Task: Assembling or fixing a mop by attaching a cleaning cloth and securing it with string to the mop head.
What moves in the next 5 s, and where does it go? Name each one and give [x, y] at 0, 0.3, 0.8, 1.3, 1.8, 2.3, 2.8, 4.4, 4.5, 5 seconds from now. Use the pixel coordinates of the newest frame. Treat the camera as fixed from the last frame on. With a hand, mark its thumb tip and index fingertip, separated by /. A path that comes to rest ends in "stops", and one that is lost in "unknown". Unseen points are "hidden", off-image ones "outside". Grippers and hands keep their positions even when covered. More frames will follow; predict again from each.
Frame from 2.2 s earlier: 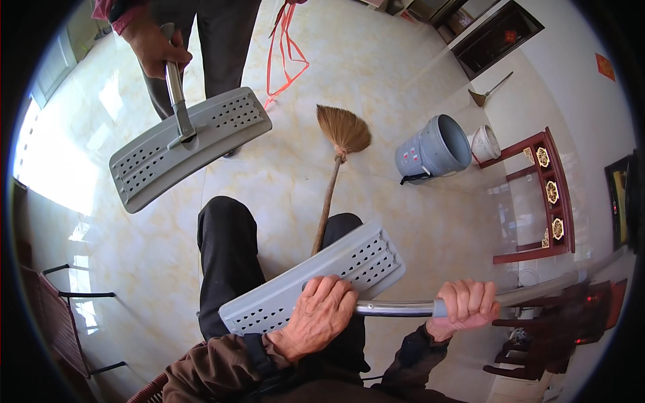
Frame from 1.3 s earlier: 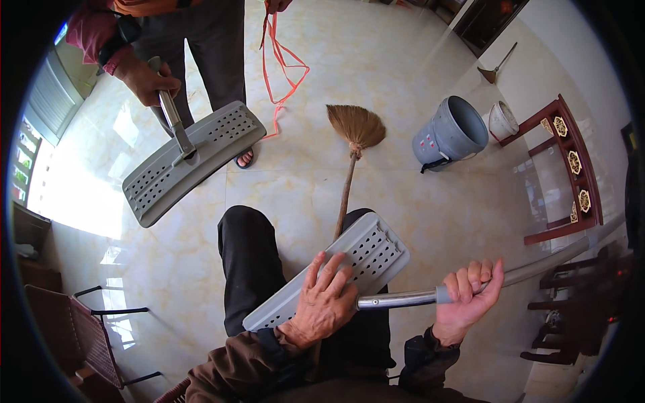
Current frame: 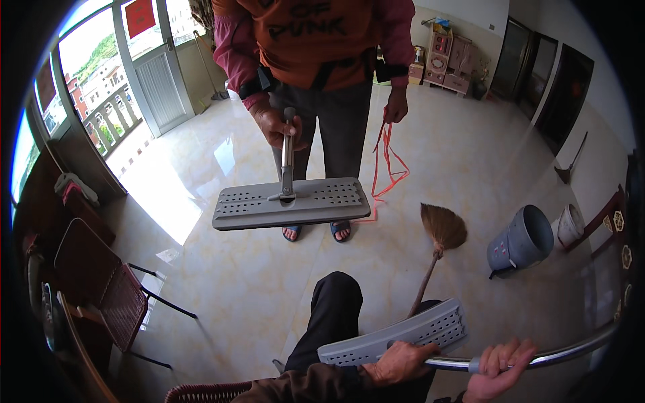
grey flat mop with long metal handle: [398, 338] [399, 338] [427, 318] [478, 297] [495, 317] [468, 327] [463, 330] [412, 335] [410, 335] [403, 331]
left hand: [422, 368]/[437, 352] [423, 370]/[440, 350] [383, 334]/[385, 305] [400, 335]/[395, 320] [485, 346]/[486, 314] [474, 329]/[453, 291] [470, 328]/[448, 303] [398, 347]/[392, 333] [396, 345]/[390, 326] [399, 344]/[396, 330]
right hand: [536, 346]/[512, 365] [535, 344]/[515, 362] [556, 319]/[542, 332] [563, 325]/[558, 327] [536, 355]/[533, 355] [507, 367]/[500, 368] [487, 375]/[481, 369] [452, 379]/[446, 375] [450, 378]/[443, 374] [447, 378]/[438, 373]

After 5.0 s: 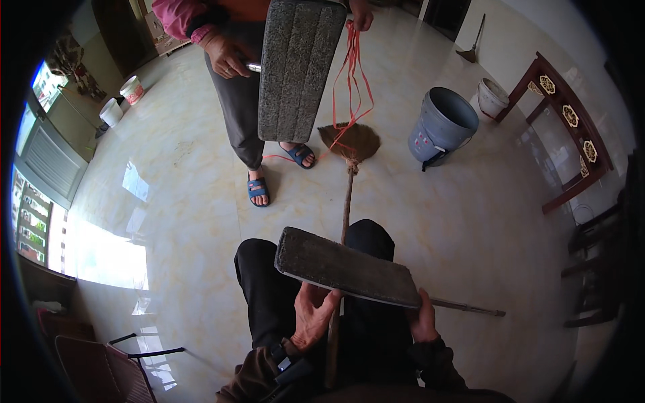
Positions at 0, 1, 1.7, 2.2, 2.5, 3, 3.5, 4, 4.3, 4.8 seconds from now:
grey flat mop with long metal handle: [346, 268] [328, 262] [347, 275] [339, 272] [334, 269] [344, 279] [354, 280] [359, 286] [361, 289] [357, 293]
left hand: [337, 291]/[331, 276] [341, 289]/[335, 286] [344, 280]/[331, 270] [347, 282]/[332, 273] [347, 282]/[333, 273] [342, 290]/[336, 279] [344, 304]/[342, 288] [349, 312]/[345, 294] [352, 313]/[347, 295] [350, 316]/[345, 300]
right hand: [423, 290]/[411, 289] [316, 288]/[311, 265] [319, 258]/[319, 253] [304, 266]/[305, 261] [302, 263]/[302, 261] [300, 271]/[297, 261] [321, 235]/[324, 223] [322, 241]/[326, 231] [328, 250]/[331, 235] [333, 253]/[338, 242]

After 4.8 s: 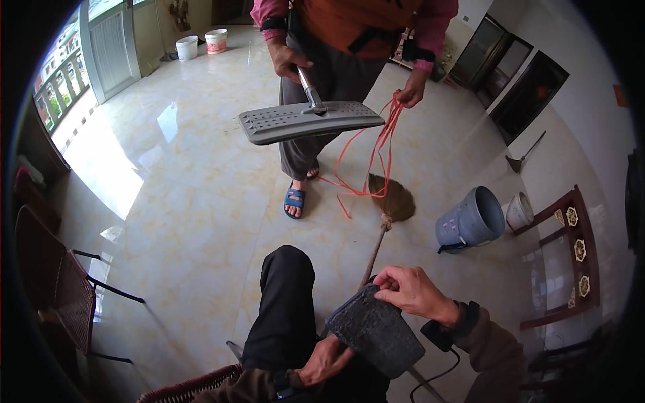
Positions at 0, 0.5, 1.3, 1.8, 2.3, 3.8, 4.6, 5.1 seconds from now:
grey flat mop with long metal handle: [375, 332] [374, 333] [367, 331] [352, 334] [345, 331] [339, 344] stops
left hand: [355, 349]/[355, 335] [354, 352]/[354, 338] [319, 341]/[323, 335] [334, 322]/[335, 307] [328, 330]/[328, 319] [318, 349]/[326, 349] [328, 351]/[332, 350] [323, 356]/[333, 348]
right hand: [376, 293]/[380, 285] [371, 295]/[375, 292] [368, 296]/[374, 293] [356, 319]/[366, 314] [355, 330]/[364, 329] [350, 361]/[352, 348] [354, 353]/[357, 344] [348, 355]/[353, 345]

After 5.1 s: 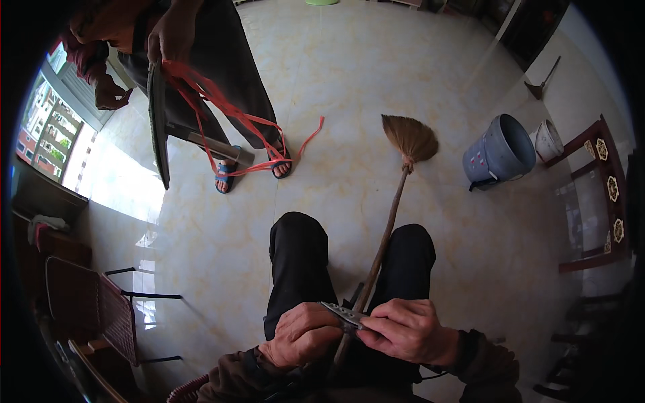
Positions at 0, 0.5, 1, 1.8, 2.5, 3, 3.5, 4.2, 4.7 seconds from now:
grey flat mop with long metal handle: [351, 318] [350, 314] [352, 325] [352, 322] [362, 315] [360, 311] [367, 312] [396, 322] [359, 308]
left hand: [337, 334]/[342, 327] [328, 337]/[350, 324] [325, 342]/[337, 337] [331, 343]/[339, 337] [356, 333]/[356, 338] [354, 328]/[354, 330] [342, 335]/[356, 332] [335, 311]/[343, 314] [339, 320]/[348, 320]
right hand: [363, 332]/[365, 322] [361, 328]/[369, 323] [357, 342]/[362, 338] [363, 337]/[367, 332] [378, 327]/[386, 323] [375, 322]/[382, 320] [376, 321]/[383, 314] [369, 302]/[373, 296] [367, 311]/[370, 301]

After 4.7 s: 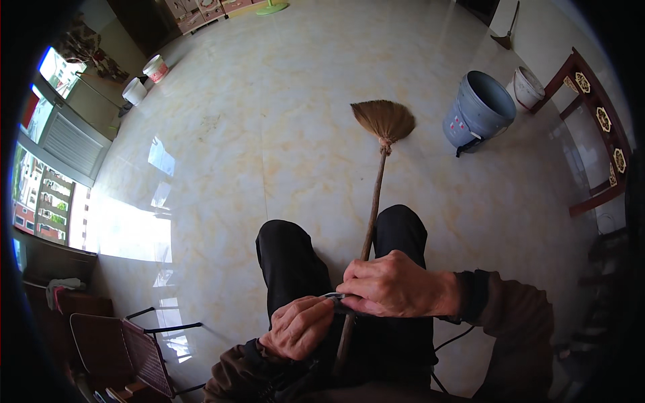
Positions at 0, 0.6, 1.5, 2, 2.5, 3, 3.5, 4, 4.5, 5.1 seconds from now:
grey flat mop with long metal handle: [341, 300] [351, 301] [347, 316] [347, 316] [342, 313] [342, 317] [342, 319] [343, 317] [349, 318] [346, 323]
left hand: [326, 315]/[330, 313] [316, 316]/[336, 296] [320, 329]/[330, 319] [321, 330]/[323, 325] [316, 339]/[325, 334] [314, 348]/[319, 339] [310, 352]/[320, 341] [333, 337]/[320, 321] [324, 335]/[316, 325] [328, 340]/[321, 335]
right hand: [348, 302]/[349, 292] [346, 303]/[353, 294] [356, 320]/[362, 312] [357, 325]/[359, 316] [356, 332]/[361, 324] [354, 339]/[357, 328] [355, 340]/[357, 332] [359, 335]/[353, 329] [353, 344]/[356, 336] [365, 333]/[358, 328]

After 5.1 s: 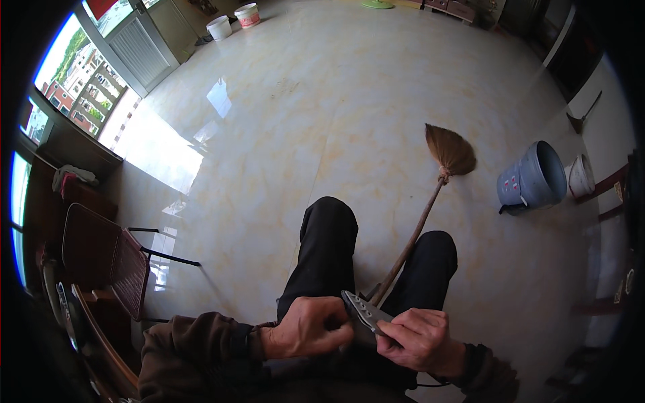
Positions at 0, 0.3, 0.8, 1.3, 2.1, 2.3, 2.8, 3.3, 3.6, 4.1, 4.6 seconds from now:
grey flat mop with long metal handle: [371, 318] [378, 313] [379, 314] [372, 322] [399, 334] [395, 338] [397, 329] [424, 317] [431, 319] [436, 319] [433, 326]
left hand: [347, 328]/[341, 321] [361, 325]/[349, 319] [363, 315]/[343, 313] [344, 336]/[334, 330] [360, 317]/[362, 304] [360, 319]/[363, 309] [370, 316]/[367, 311] [382, 305]/[374, 301] [375, 305]/[366, 300] [409, 313]/[430, 296] [413, 313]/[410, 305]
right hand: [384, 333]/[383, 326] [394, 326]/[391, 318] [391, 327]/[388, 320] [383, 341]/[380, 334] [397, 361]/[397, 352] [385, 371]/[387, 362] [403, 352]/[403, 346] [452, 309]/[452, 301] [457, 341]/[467, 330] [426, 329]/[432, 325] [442, 348]/[451, 343]

